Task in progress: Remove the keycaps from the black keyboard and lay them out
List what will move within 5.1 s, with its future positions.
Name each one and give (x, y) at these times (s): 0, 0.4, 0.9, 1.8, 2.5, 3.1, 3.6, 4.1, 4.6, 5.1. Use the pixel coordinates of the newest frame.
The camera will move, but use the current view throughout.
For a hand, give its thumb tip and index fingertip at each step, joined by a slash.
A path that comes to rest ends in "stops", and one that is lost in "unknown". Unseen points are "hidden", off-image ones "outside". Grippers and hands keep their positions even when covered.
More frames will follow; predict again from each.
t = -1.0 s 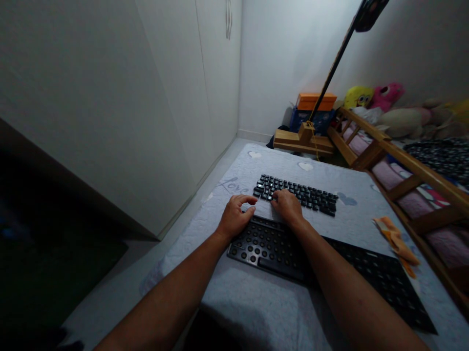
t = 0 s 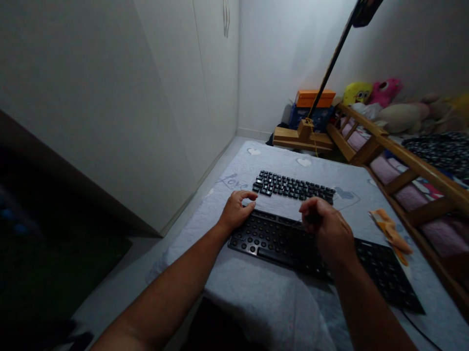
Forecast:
wire keycap puller: (309, 220) (304, 257) (278, 262) (275, 262) (280, 264) (301, 262) (301, 263) (303, 256) (306, 254) (301, 255)
left hand: (253, 203)/(257, 198) (253, 204)/(257, 199) (254, 205)/(258, 202) (254, 206)/(258, 203) (254, 206)/(257, 203) (254, 207)/(258, 204) (254, 208)/(258, 204) (255, 208)/(259, 204) (255, 209)/(260, 206) (265, 244)/(266, 238)
right hand: (316, 201)/(301, 210) (279, 250)/(278, 248) (267, 259)/(266, 258) (267, 261)/(267, 264) (271, 262)/(272, 263) (285, 256)/(287, 263) (287, 256)/(289, 262) (285, 249)/(289, 256) (289, 248)/(292, 255) (284, 250)/(288, 257)

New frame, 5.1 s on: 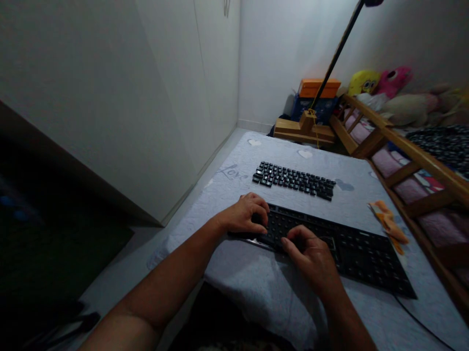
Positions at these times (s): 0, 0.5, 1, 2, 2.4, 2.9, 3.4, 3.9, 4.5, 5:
black spacebar keycap: (273, 243) (273, 243) (273, 243) (273, 243) (273, 243) (273, 243) (275, 239) (276, 235) (277, 234) (281, 229)
wire keycap puller: (300, 243) (303, 249) (302, 251) (299, 243) (299, 232) (302, 242) (310, 235) (308, 225) (309, 225) (329, 226)
left hand: (265, 233)/(266, 227) (261, 244)/(263, 236) (261, 245)/(262, 238) (259, 210)/(259, 207) (260, 210)/(261, 207) (260, 211)/(260, 207) (259, 211)/(260, 206) (268, 226)/(274, 218) (269, 224)/(270, 223) (267, 223)/(268, 220)
right hand: (283, 238)/(287, 245) (287, 243)/(286, 246) (286, 247)/(287, 248) (283, 244)/(285, 244) (283, 238)/(286, 237) (284, 243)/(285, 244) (288, 233)/(292, 234) (285, 227)/(291, 228) (288, 226)/(294, 228) (310, 226)/(308, 223)

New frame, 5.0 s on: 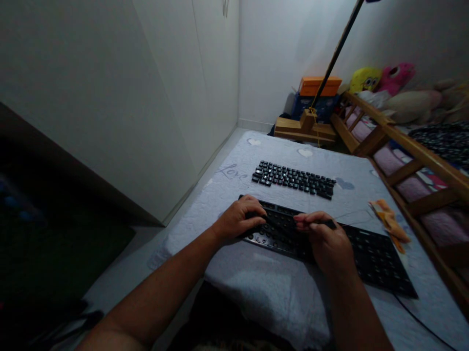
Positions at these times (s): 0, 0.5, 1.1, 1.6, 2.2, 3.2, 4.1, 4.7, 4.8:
black spacebar keycap: (278, 228) (278, 220) (277, 218) (278, 217) (278, 218) (279, 220) (285, 198) (283, 188) (282, 188)
wire keycap puller: (328, 224) (316, 232) (316, 234) (314, 235) (313, 235) (313, 234) (312, 206) hidden hidden
left hand: (265, 222)/(266, 219) (263, 217)/(263, 215) (262, 215)/(260, 215) (262, 215)/(260, 213) (262, 213)/(265, 214) (262, 213)/(265, 210) (253, 204)/(258, 195) stops
right hand: (308, 225)/(306, 222) (298, 232)/(294, 224) (299, 235)/(293, 228) (295, 233)/(292, 228) (295, 231)/(292, 226) (296, 231)/(293, 227) (294, 205)/(290, 202) (294, 193)/(292, 191) (293, 194)/(291, 192)

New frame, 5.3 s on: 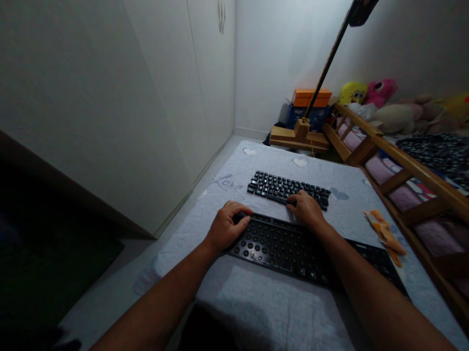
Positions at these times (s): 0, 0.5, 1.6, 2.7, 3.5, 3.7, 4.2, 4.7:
left hand: (248, 218)/(252, 215) (249, 218)/(252, 216) (254, 230)/(257, 227) (254, 254)/(261, 235) (253, 261)/(256, 259) (252, 261)/(255, 258) stops
right hand: (289, 205)/(287, 202) (289, 205)/(288, 202) (291, 204)/(290, 202) (331, 241)/(325, 245) (325, 243)/(321, 247) stops

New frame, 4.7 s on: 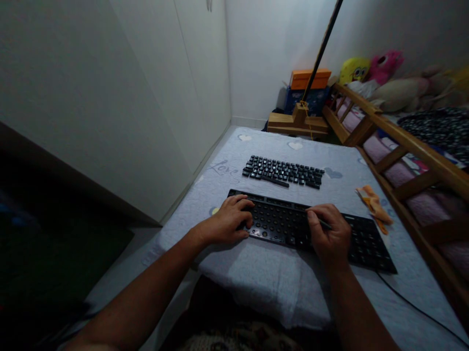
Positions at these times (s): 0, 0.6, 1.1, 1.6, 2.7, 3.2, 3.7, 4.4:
left hand: (245, 235)/(249, 228) (246, 234)/(247, 233) (246, 235)/(248, 235) (246, 233)/(248, 233) (247, 226)/(248, 229) (248, 226)/(249, 229) (248, 226)/(249, 228) (253, 226)/(260, 226)

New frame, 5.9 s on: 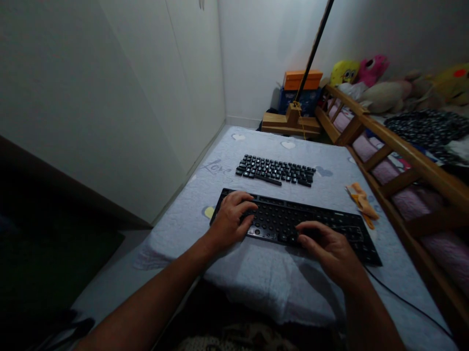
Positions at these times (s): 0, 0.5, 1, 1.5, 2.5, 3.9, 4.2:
wire keycap puller: (315, 237) (306, 246) (299, 252) (304, 247) (302, 238) (305, 220) (300, 224)
left hand: (251, 215)/(257, 209) (255, 200)/(260, 197) (247, 198)/(252, 196) (247, 199)/(252, 197) (247, 198)/(253, 193) (256, 203)/(261, 195) (278, 229)/(280, 218)
right hand: (299, 236)/(296, 230) (290, 241)/(291, 242) (286, 247)/(286, 248) (290, 241)/(292, 244) (287, 237)/(288, 237) (288, 224)/(290, 223) (286, 221)/(286, 221)

